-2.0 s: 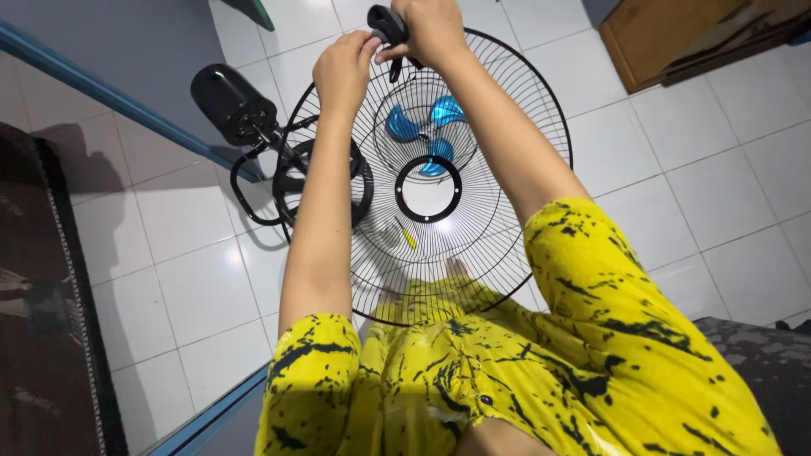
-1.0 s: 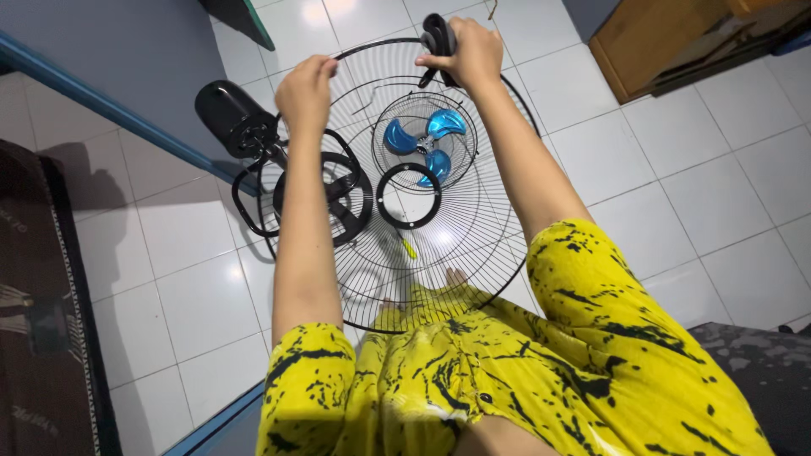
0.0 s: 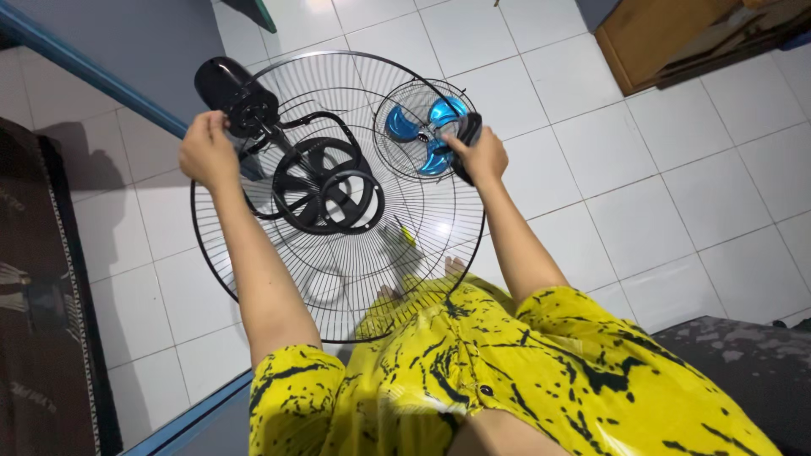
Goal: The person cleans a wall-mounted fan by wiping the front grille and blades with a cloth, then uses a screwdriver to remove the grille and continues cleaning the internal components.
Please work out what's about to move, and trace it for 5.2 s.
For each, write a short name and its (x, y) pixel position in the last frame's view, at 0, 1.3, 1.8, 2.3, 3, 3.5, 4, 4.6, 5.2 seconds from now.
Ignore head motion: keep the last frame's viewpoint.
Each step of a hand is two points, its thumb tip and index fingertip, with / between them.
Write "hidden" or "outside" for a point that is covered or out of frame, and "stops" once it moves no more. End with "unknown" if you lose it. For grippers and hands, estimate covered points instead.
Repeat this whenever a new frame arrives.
large black wire fan grille: (346, 198) hidden (424, 183) (403, 188) (373, 199) (383, 193) (388, 190) (400, 186) (400, 180)
dark gray cloth: (466, 139) hidden (396, 8) (467, 35) (504, 182) (468, 102) (406, 72) (291, 215) (311, 231)
left hand: (215, 113)/(218, 118) (318, 186)/(293, 190) (379, 4)/(371, 32) (335, 20)/(340, 49) (276, 60)/(282, 82) (288, 71)/(284, 72) (279, 45)/(295, 69) (285, 47)/(302, 66) (281, 39)/(298, 58)

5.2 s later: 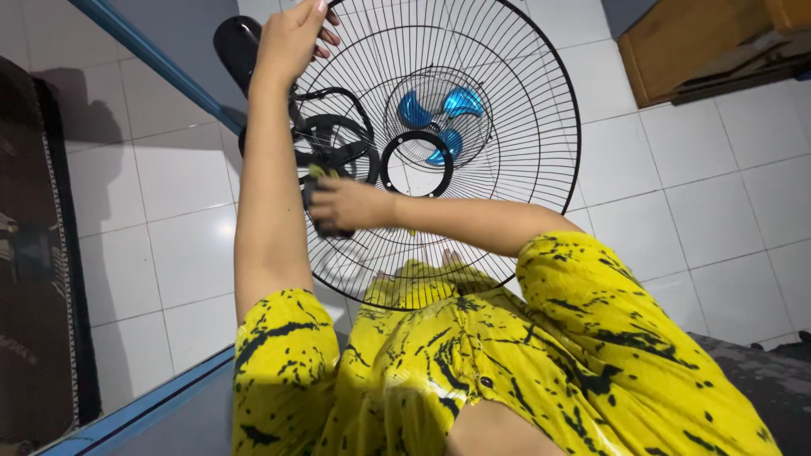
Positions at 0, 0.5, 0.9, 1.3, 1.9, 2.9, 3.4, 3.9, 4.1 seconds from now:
large black wire fan grille: (419, 160) (413, 163) (403, 168) (403, 170) (397, 167) hidden hidden (390, 163) (386, 164)
dark gray cloth: (323, 203) (374, 61) (487, 90) (495, 191) (469, 121) (327, 248) (430, 267) (501, 200) (505, 174)
left hand: (321, 2)/(333, 24) (325, 13)/(334, 28) (321, 26)/(327, 38) (322, 26)/(328, 41) (301, 30)/(311, 44) unknown
right hand: (337, 223)/(333, 224) (372, 92)/(359, 88) (485, 108)/(470, 90) (499, 207)/(486, 182) (471, 136)/(473, 105) (341, 249)/(316, 239) (443, 285)/(420, 280) (503, 214)/(496, 221) (508, 185)/(504, 193)

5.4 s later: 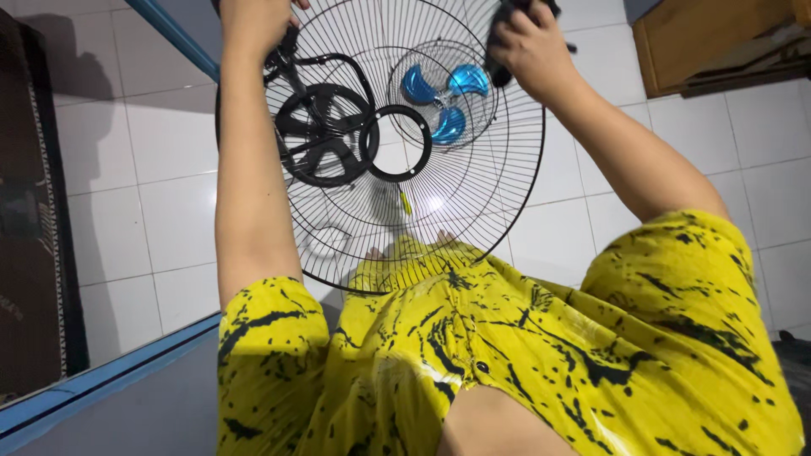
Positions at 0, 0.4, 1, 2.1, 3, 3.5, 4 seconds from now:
large black wire fan grille: (392, 138) hidden hidden (407, 135) (391, 140) (389, 140) (408, 136)
dark gray cloth: (512, 38) (525, 154) (458, 246) (304, 146) (315, 99) (322, 71) (348, 54)
right hand: (504, 57)/(502, 54) (526, 167)/(516, 174) (472, 263)/(449, 261) (302, 163)/(283, 161) unknown

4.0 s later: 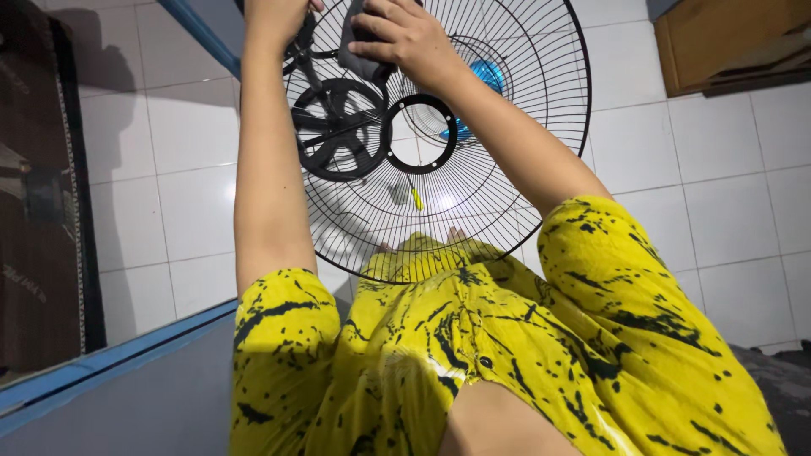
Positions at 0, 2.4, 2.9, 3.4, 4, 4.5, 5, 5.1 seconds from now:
large black wire fan grille: (422, 128) hidden hidden (405, 128) (393, 127) (399, 124) (394, 130) (394, 133)
dark gray cloth: (367, 42) (326, 173) (329, 60) (424, 22) (478, 129) (476, 114) (383, 53) (345, 67)
right hand: (380, 51)/(359, 44) (332, 192)/(314, 190) (334, 72)/(306, 58) (428, 39)/(410, 1) (493, 154)/(486, 116) (475, 119)/(492, 88) (385, 78)/(393, 29) (354, 96)/(348, 52)

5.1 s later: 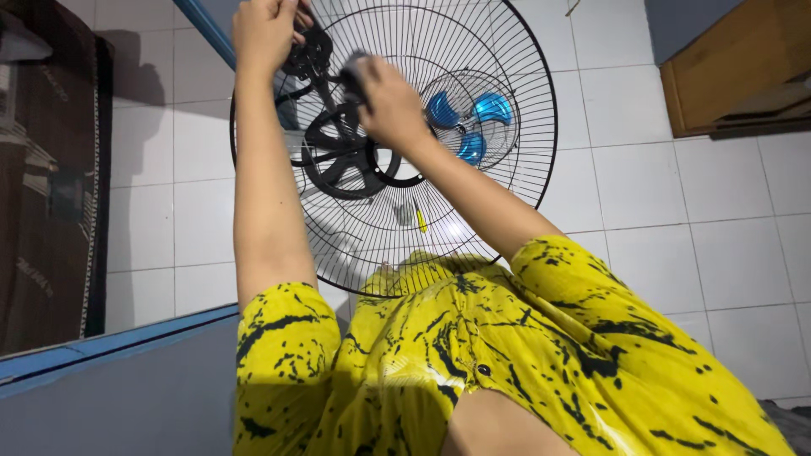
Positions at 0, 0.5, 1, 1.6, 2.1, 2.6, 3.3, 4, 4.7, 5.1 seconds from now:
dark gray cloth: (356, 80) (351, 185) (421, 213) (417, 131) (382, 101) (455, 144) (419, 144) (400, 135) (413, 167) (401, 135)
left hand: outside/(305, 8) outside/(304, 18) outside/(303, 15) outside/(304, 13) (297, 7)/(303, 24) (297, 7)/(310, 22) unknown
right hand: (362, 108)/(359, 66) (366, 209)/(341, 194) (433, 225)/(422, 223) (437, 151)/(415, 144) (387, 125)/(370, 129) (461, 161)/(440, 141) (444, 170)/(423, 139) (415, 148)/(386, 125) (413, 185)/(391, 180) (403, 165)/(376, 153)

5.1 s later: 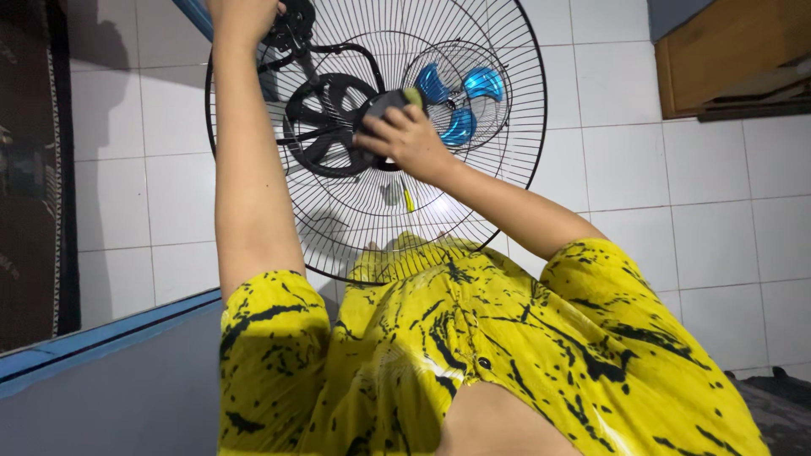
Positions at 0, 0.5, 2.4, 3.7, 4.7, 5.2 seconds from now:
large black wire fan grille: (385, 125) (391, 123) hidden (388, 139) (394, 136) (417, 121)
dark gray cloth: (383, 120) (382, 130) (431, 150) (451, 46) (513, 72) (520, 67)
right hand: (386, 151)/(357, 139) (383, 146)/(358, 123) (436, 164)/(418, 143) (458, 65)/(459, 24) (524, 74)/(524, 52) (534, 70)/(532, 46)

